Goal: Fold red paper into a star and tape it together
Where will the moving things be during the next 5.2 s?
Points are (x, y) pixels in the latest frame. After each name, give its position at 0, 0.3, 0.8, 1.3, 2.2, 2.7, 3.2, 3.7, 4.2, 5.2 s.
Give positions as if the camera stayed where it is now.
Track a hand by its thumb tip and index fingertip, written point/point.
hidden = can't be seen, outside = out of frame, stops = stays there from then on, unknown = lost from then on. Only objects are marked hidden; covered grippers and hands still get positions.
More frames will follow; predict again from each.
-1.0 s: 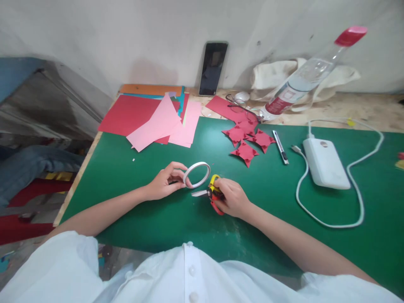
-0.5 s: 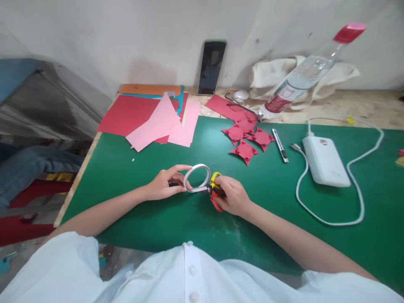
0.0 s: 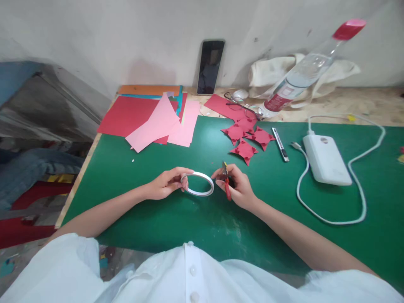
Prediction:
white tape roll: (198, 184) (200, 184) (200, 178) (201, 176) (177, 154) (178, 154) (182, 158) (184, 160) (185, 162) (193, 171)
scissors with red and yellow handles: (226, 180) (226, 199) (206, 202) (203, 201) (209, 192) (210, 193) (210, 193) (209, 192) (218, 185) (219, 183)
folded red paper star: (244, 150) (244, 150) (244, 150) (244, 150) (244, 150) (246, 146) (219, 155) stops
left hand: (183, 184)/(195, 174) (184, 184)/(195, 174) (197, 189)/(197, 169) (198, 189)/(195, 174) (176, 165)/(172, 159) (176, 166)/(173, 160) (179, 172)/(179, 161) (182, 175)/(182, 160) (180, 176)/(183, 166) (186, 187)/(190, 185)
right hand: (215, 181)/(220, 180) (209, 197)/(215, 194) (206, 189)/(205, 196) (205, 189)/(203, 194) (215, 193)/(214, 185) (232, 164)/(239, 149) (225, 167)/(220, 158) (225, 193)/(213, 186) (220, 186)/(224, 183) (216, 181)/(226, 177)

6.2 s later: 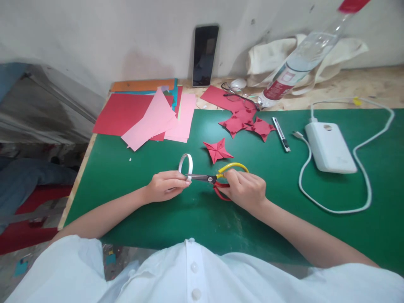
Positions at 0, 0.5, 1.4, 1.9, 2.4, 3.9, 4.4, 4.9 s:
white tape roll: (186, 167) (189, 174) (156, 138) stops
scissors with red and yellow handles: (215, 179) (234, 160) (242, 141) stops
small piece of white tape: hidden hidden hidden (192, 138) hidden (211, 144) (212, 146) (212, 149)
left hand: (185, 187)/(189, 187) (186, 193)/(191, 194) (163, 151)/(164, 143) (194, 150)/(193, 141) (205, 144)/(207, 139) (213, 145)/(207, 145) (213, 147)/(209, 149) (212, 147)/(211, 143)
right hand: (218, 174)/(229, 181) (229, 160)/(245, 164) (242, 147)/(244, 139) (227, 154)/(232, 145) (216, 158)/(217, 148) (216, 147)/(212, 143) (213, 148)/(215, 150) (212, 150)/(213, 155)

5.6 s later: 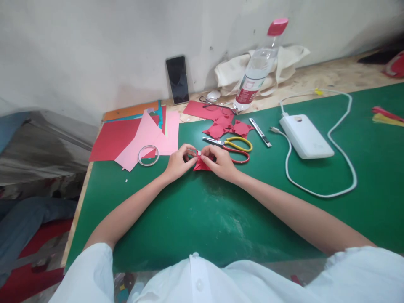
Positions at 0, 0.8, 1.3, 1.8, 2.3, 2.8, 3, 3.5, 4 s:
left hand: (197, 159)/(195, 151) (201, 156)/(194, 154) (202, 162)/(202, 161) (204, 162)/(198, 154) (205, 164)/(198, 155) (205, 163)/(198, 155) (205, 163)/(198, 155) (205, 163)/(198, 156) (201, 160)/(197, 156)

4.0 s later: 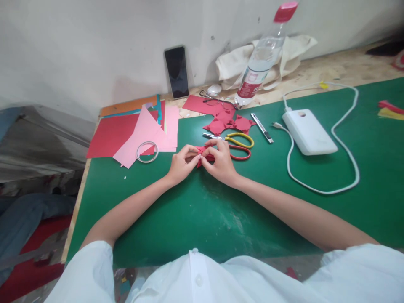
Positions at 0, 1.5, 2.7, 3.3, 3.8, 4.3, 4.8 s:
white tape roll: (147, 151) (147, 151) (145, 153) (154, 162) (161, 171) (164, 175) (166, 174)
scissors with red and yellow handles: (227, 142) (227, 142) (228, 143) (198, 177) stops
left hand: (201, 156)/(197, 153) (192, 153)/(184, 144) (154, 165)/(152, 158) (159, 170)/(157, 169) (172, 183)/(168, 170) (175, 189)/(173, 184) (171, 189)/(175, 191)
right hand: (201, 155)/(203, 158) (204, 150)/(207, 144) (234, 147)/(231, 137) (204, 175)/(202, 174) (198, 180)/(200, 170) (199, 174)/(203, 166) (199, 175)/(204, 170)

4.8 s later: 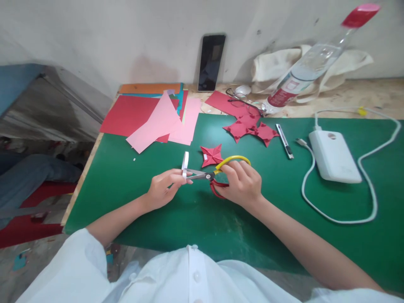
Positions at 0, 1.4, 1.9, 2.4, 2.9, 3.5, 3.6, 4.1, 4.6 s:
white tape roll: (185, 165) (174, 152) (154, 142) stops
scissors with red and yellow handles: (213, 176) (236, 153) (239, 146) stops
folded red paper star: (211, 156) (211, 156) (211, 156) (211, 156) (213, 157) (207, 171) (205, 175) (201, 172) (199, 172)
small piece of white tape: (205, 157) (205, 157) (205, 157) (205, 157) (207, 156) (209, 165) (206, 167) (196, 166) (196, 166)
small piece of white tape: hidden hidden hidden (183, 171) (197, 193) (193, 180) (192, 178) (193, 178) (194, 181)
left hand: (182, 181)/(187, 184) (173, 171)/(176, 173) (157, 152)/(163, 153) (177, 176)/(185, 176) (194, 192)/(199, 188) (194, 180)/(190, 180) (193, 179)/(190, 179) (194, 180)/(191, 178) (194, 185)/(193, 180)
right hand: (212, 173)/(219, 169) (232, 154)/(243, 155) (241, 153)/(244, 145) (241, 153)/(241, 145) (211, 163)/(210, 147) (205, 170)/(211, 173) (202, 173)/(210, 176) (203, 174)/(204, 168) (197, 179)/(198, 182)

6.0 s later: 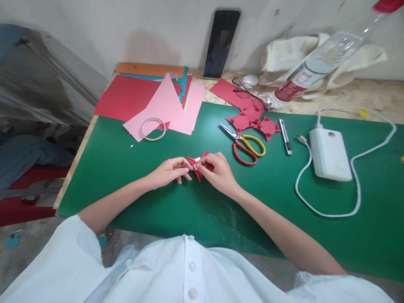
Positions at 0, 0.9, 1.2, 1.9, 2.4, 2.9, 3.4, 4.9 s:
folded red paper star: (199, 165) (199, 166) (199, 166) (199, 164) (200, 163) (201, 156) (195, 167) (204, 177)
small piece of white tape: (198, 159) (197, 159) (197, 160) (199, 159) (199, 159) (194, 150) (191, 161) (198, 177)
small piece of white tape: (195, 167) (195, 169) (195, 169) hidden hidden hidden hidden (207, 182)
left hand: (193, 171)/(191, 170) (192, 170)/(192, 169) (192, 169)/(192, 169) (190, 178)/(198, 171) (190, 179)/(197, 172) (189, 171)/(194, 164) (194, 173)/(188, 170) (159, 143)/(158, 134)
right hand: (196, 163)/(198, 169) (196, 165)/(197, 171) (196, 165)/(197, 170) (198, 167)/(197, 169) (198, 169)/(200, 170) (204, 161)/(207, 150) (196, 170)/(195, 168) (203, 164)/(202, 166)

